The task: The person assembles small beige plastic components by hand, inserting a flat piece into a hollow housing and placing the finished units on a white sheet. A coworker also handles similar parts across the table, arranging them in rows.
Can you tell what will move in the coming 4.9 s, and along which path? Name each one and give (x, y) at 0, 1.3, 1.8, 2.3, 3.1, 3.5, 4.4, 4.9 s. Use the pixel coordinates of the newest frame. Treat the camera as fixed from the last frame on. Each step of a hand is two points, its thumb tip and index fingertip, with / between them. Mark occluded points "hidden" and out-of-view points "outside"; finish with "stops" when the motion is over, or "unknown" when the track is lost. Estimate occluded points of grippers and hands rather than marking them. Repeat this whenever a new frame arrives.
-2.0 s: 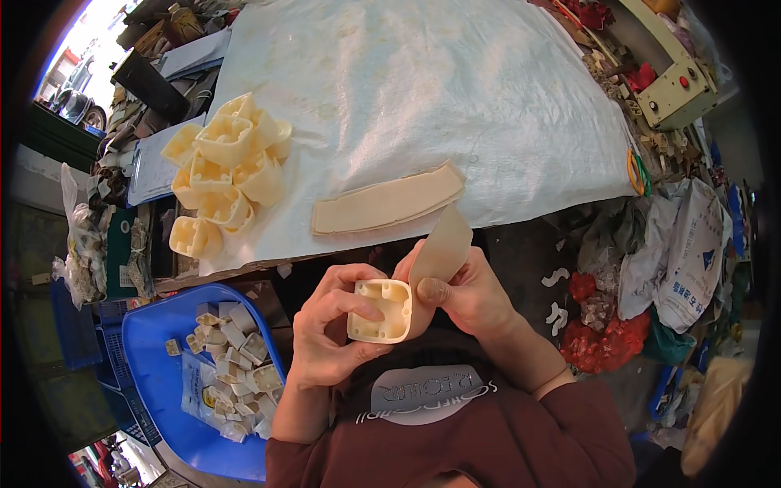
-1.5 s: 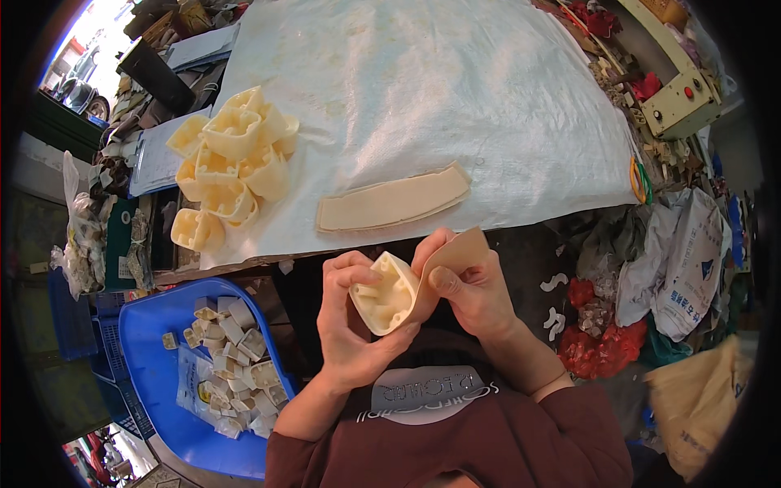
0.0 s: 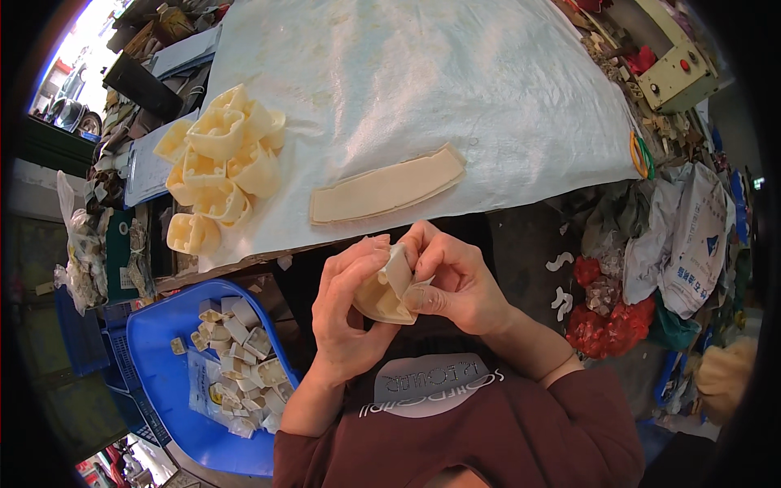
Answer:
large cream hollow plastic housing: (383, 293) (387, 268) (374, 270) (373, 269) (376, 294) (384, 292) (371, 260) (375, 238)
beige flat wrapping strip: (399, 271) (389, 224) hidden hidden hidden (377, 262) (350, 270) (384, 273)
left hand: (413, 303)/(384, 258) (419, 314)/(353, 229) (367, 298)/(359, 228) (368, 274)/(357, 220) (362, 260)/(379, 227) (334, 248)/(367, 211) (297, 244)/(342, 209) (365, 268)/(360, 212)
right hand: (410, 312)/(419, 280) (396, 278)/(369, 227) (382, 325)/(369, 231) (373, 311)/(370, 228) (392, 327)/(362, 257) (378, 239)/(367, 258) (377, 297)/(365, 225) (386, 276)/(385, 207)

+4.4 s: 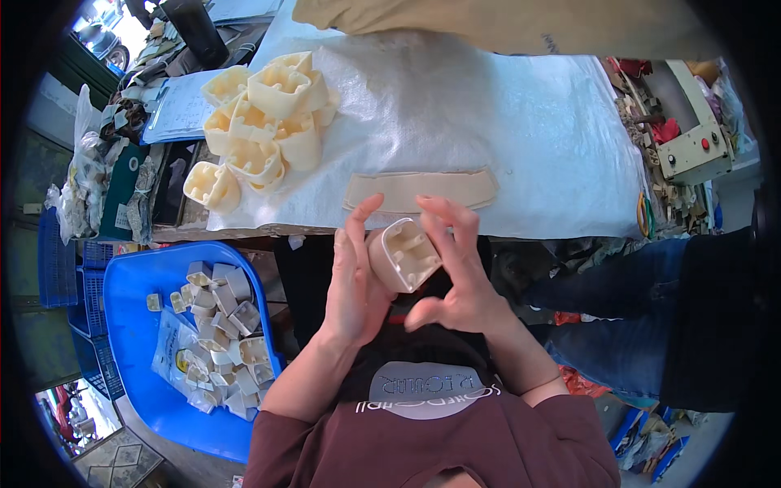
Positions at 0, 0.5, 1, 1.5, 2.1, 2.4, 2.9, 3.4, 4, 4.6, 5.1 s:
large cream hollow plastic housing: (405, 255) (411, 236) (408, 255) (411, 265) (423, 281) (423, 273) (391, 258) (363, 277) (234, 281) (193, 368) hidden
beige flat wrapping strip: (382, 261) (412, 271) (409, 281) (413, 242) (431, 296) (424, 281) (393, 261) (364, 278) (236, 282) hidden hidden
beige flat wrapping strip: (420, 188) (420, 188) (420, 188) (420, 188) (420, 188) (420, 188) (420, 188) (420, 188) (420, 188) (421, 194) (411, 162)
left hand: (335, 223)/(380, 201) (397, 262)/(396, 208) (394, 249)/(399, 218) (419, 282)/(412, 221) (431, 283)/(428, 238) (418, 254)/(421, 234) (397, 277)/(387, 225) (385, 299)/(373, 248) (212, 290)/(248, 256) (194, 357)/(183, 361) (391, 220)/(404, 196)
right hand: (405, 292)/(412, 220) (417, 274)/(425, 209) (428, 268)/(418, 219) (456, 263)/(429, 231) (416, 266)/(413, 260) (449, 262)/(419, 236) (434, 276)/(420, 223) (395, 257)/(389, 227) (416, 208)/(418, 196) (406, 209)/(406, 202) (421, 181)/(423, 175)

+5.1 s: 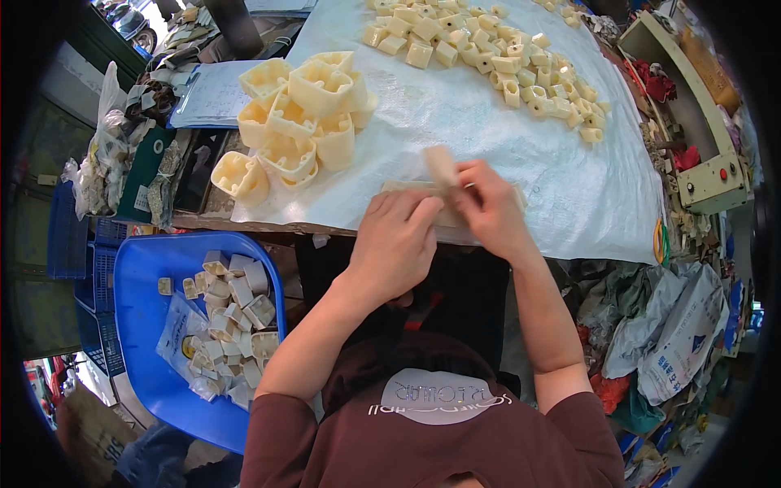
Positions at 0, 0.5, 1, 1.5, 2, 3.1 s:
large cream hollow plastic housing: (239, 176) (239, 176) (244, 177) (287, 228) (414, 288) (415, 279)
beige flat wrapping strip: (444, 171) (643, 211) (591, 232) (495, 259) (451, 309) (455, 285)
left hand: (423, 228)/(439, 206) (359, 211)/(364, 186) (247, 190)/(242, 175) (292, 237)/(277, 198) (427, 312)/(428, 275) (435, 302)/(431, 272)
right hand: (455, 192)/(457, 186) (644, 216)/(664, 204) (595, 224)/(610, 213) (491, 280)/(504, 261) (446, 311)/(460, 303) (445, 299)/(462, 260)

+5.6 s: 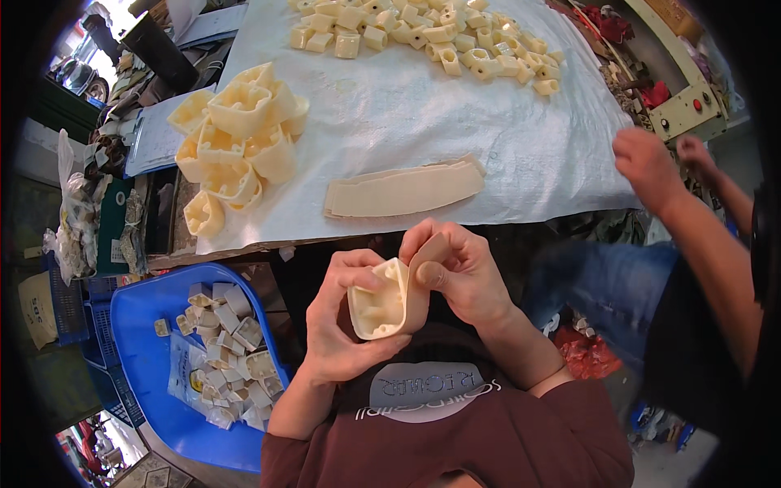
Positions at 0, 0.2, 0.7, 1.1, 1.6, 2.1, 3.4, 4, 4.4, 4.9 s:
large cream hollow plastic housing: (383, 300) (388, 304) (380, 279) (389, 288) (408, 303) (410, 286) (389, 267) (391, 290) (404, 293) (385, 275)
beige flat wrapping strip: (423, 266) (424, 267) (418, 283) (406, 267) (417, 302) (411, 323) hidden hidden (400, 261) (385, 270)
left hand: (410, 335)/(380, 282) (410, 348)/(394, 298) (411, 300)/(348, 233) (411, 304)/(387, 255) (432, 333)/(408, 270) (408, 340)/(396, 218) (347, 265)/(378, 218) (373, 254)/(395, 228) (329, 253)/(390, 219) (363, 246)/(371, 214)
right hand: (422, 266)/(412, 255) (422, 279)/(427, 267) (425, 277)/(430, 265) (414, 309)/(424, 287) (435, 309)/(402, 236) (442, 334)/(376, 247) (382, 320)/(391, 224) (390, 335)/(382, 253) (407, 236)/(382, 247) (404, 278)/(375, 234)

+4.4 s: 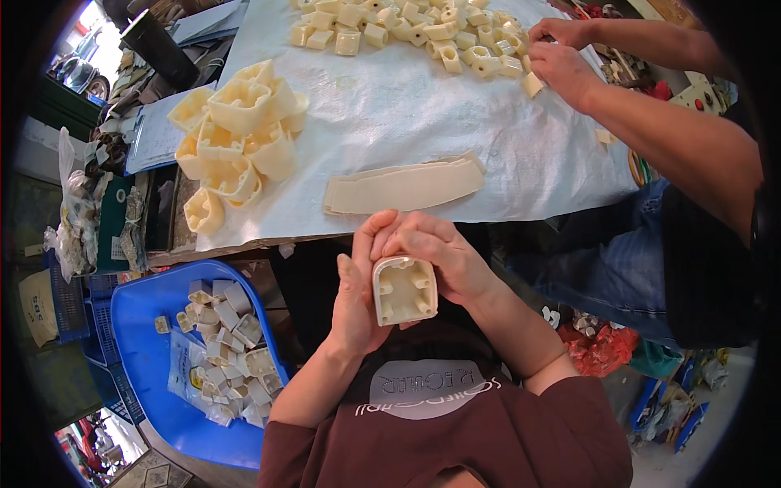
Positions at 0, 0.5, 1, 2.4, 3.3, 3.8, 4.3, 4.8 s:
large cream hollow plastic housing: (404, 290) (385, 272) (392, 261) (405, 283) (396, 270) (352, 287) (358, 293) (191, 356)
beige flat wrapping strip: (400, 259) (385, 267) (369, 276) (408, 258) (395, 249) (354, 297) (360, 294) (191, 356)
left hand: (329, 250)/(391, 216) (363, 243)/(372, 211) (324, 240)/(368, 205) (409, 296)/(410, 228) (395, 268)/(385, 226) (372, 300)/(353, 263) (368, 304)/(346, 261) (199, 359)/(172, 351)
right hand: (407, 233)/(382, 244) (404, 275)/(375, 231) (402, 275)/(388, 217) (438, 245)/(405, 224) (406, 288)/(399, 232) (373, 327)/(372, 241) (378, 248)/(375, 232) (426, 78)/(432, 68)

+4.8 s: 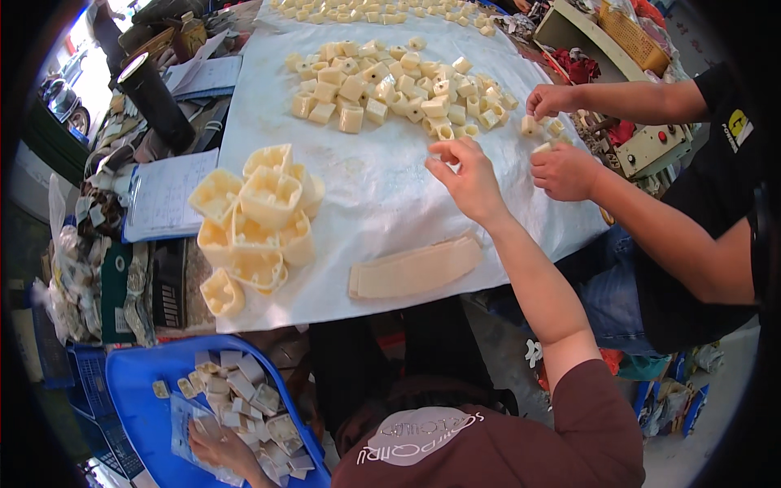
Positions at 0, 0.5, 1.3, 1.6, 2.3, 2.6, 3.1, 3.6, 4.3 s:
small cream plastic piece: hidden (404, 133) (400, 178) stops
small cream plastic piece: hidden hidden (378, 95) (378, 95) (384, 112) (393, 156) stops
small cream plastic piece: (351, 118) (351, 118) (351, 118) (351, 118) (351, 118) (351, 118) (354, 125) (360, 162) (363, 164)
left hand: (215, 428)/(187, 423) (240, 319)/(212, 311) (339, 331)/(350, 324) (333, 317)/(343, 309) stops
right hand: (429, 163)/(433, 152) (378, 122)/(384, 125) (399, 108)/(402, 92) (389, 113)/(385, 110) (395, 118)/(397, 118) (398, 160)/(399, 153) (359, 128)/(359, 126) (370, 170)/(372, 155) (441, 124)/(444, 116)

